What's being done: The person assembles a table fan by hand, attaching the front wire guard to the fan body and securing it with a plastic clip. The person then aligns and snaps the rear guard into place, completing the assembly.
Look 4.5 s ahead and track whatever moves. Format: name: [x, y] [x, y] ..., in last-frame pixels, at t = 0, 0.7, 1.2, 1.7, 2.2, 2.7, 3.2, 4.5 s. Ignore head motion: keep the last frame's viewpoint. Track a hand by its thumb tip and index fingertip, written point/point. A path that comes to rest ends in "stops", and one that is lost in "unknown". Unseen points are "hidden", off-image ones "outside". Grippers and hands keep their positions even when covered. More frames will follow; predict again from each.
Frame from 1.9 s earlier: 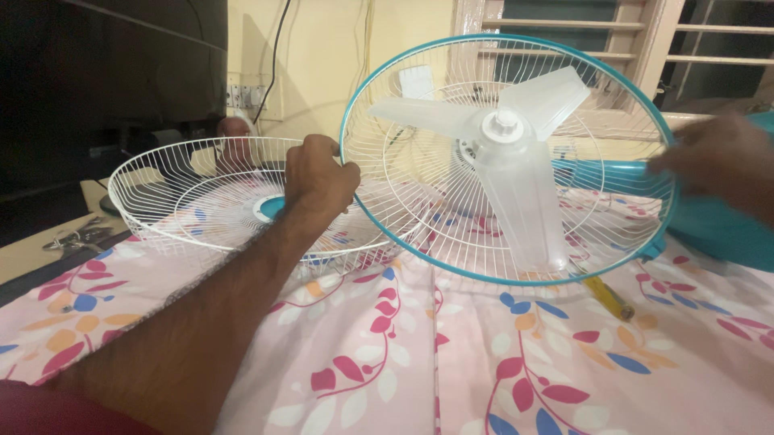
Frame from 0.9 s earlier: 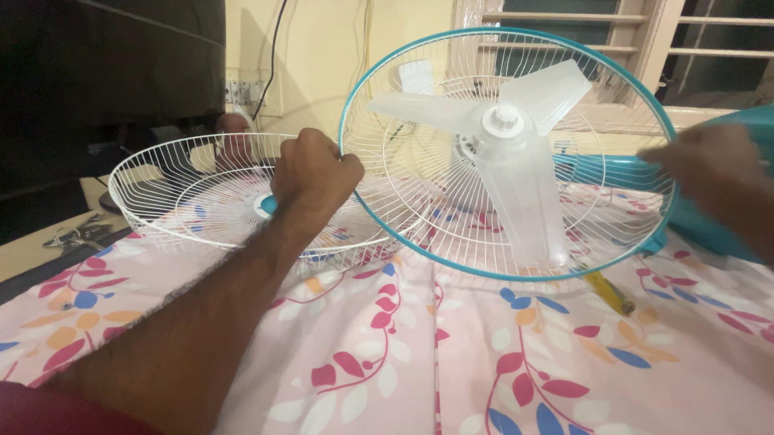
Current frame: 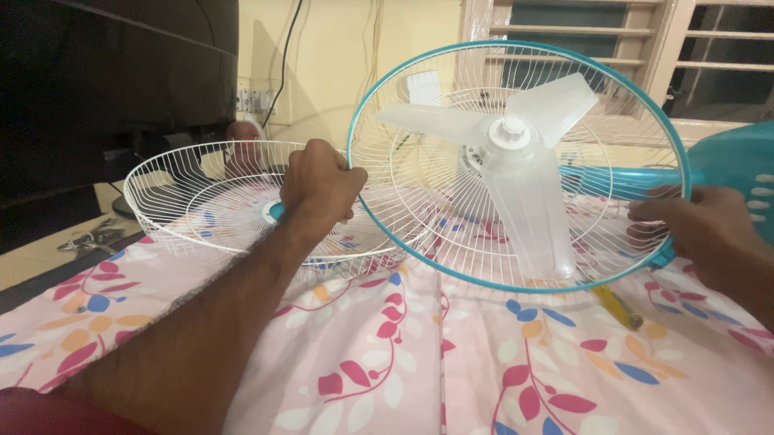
white wire front guard with blue badge: [276, 208] [276, 208] [276, 208] [276, 208] [314, 198] [319, 193] [319, 192] [316, 151]
teal table fan with blades and rear guard: [519, 167] [520, 165] [521, 164] [521, 166] [522, 167] [522, 167] [523, 166] [532, 155]
left hand: [358, 172]/[347, 184] [347, 195]/[340, 192] [358, 222]/[348, 224] [395, 256]/[370, 264] [328, 265]/[349, 258] [309, 239]/[327, 241] [319, 243]/[351, 237] [275, 189]/[293, 186]
right hand: [638, 211]/[648, 206] [501, 247]/[503, 227] [501, 264]/[497, 243] [501, 262]/[501, 245] [499, 262]/[499, 251] [478, 253]/[491, 250] [433, 267]/[446, 264] [469, 224]/[486, 224]

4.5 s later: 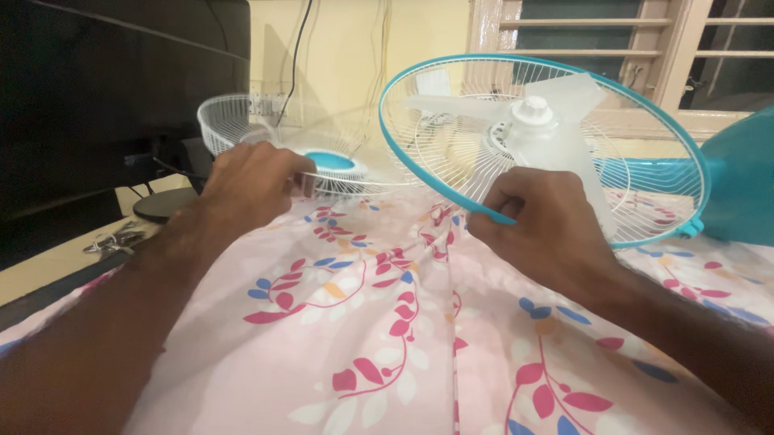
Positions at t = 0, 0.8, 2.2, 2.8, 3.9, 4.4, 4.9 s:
white wire front guard with blue badge: [324, 151] [321, 8] hidden [565, 84] [545, 151] [537, 155] [537, 156]
teal table fan with blades and rear guard: [542, 150] [541, 153] [531, 162] [531, 162] [533, 169] stops
left hand: [285, 190]/[303, 186] [227, 62]/[231, 57] unknown
right hand: [478, 220]/[496, 221] [461, 250]/[483, 247] [743, 35]/[654, 83] [710, 102]/[707, 78] [687, 153]/[695, 116] [683, 180]/[691, 106] [691, 112]/[666, 130]

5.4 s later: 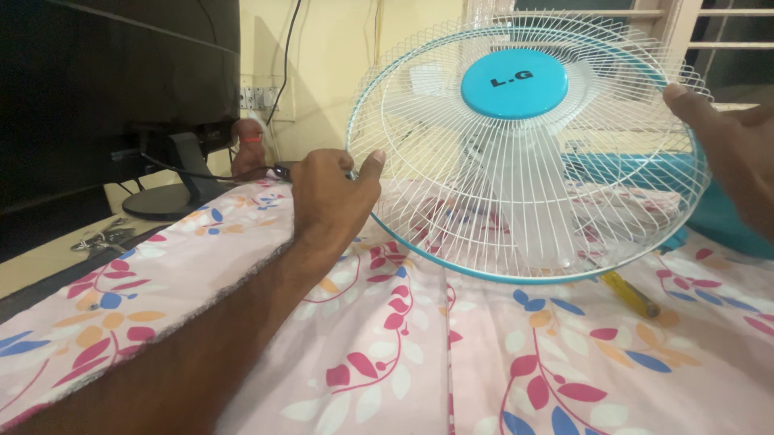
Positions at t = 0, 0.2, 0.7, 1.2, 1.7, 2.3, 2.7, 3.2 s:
white wire front guard with blue badge: [522, 145] [523, 147] [523, 148] [523, 147] [525, 146] [516, 135] stops
left hand: [380, 156]/[351, 185] [382, 149]/[354, 152] [384, 154]/[368, 162] [386, 159]/[347, 188] [432, 217]/[411, 215] [419, 183]/[395, 196] [411, 185]/[383, 172] [413, 179]/[395, 182]
right hand: [670, 99]/[680, 117] [677, 106]/[681, 143] [680, 115]/[678, 131] [684, 116]/[653, 137] [670, 148]/[641, 151] [651, 131]/[632, 139] [642, 128]/[621, 136] [637, 134]/[616, 138]

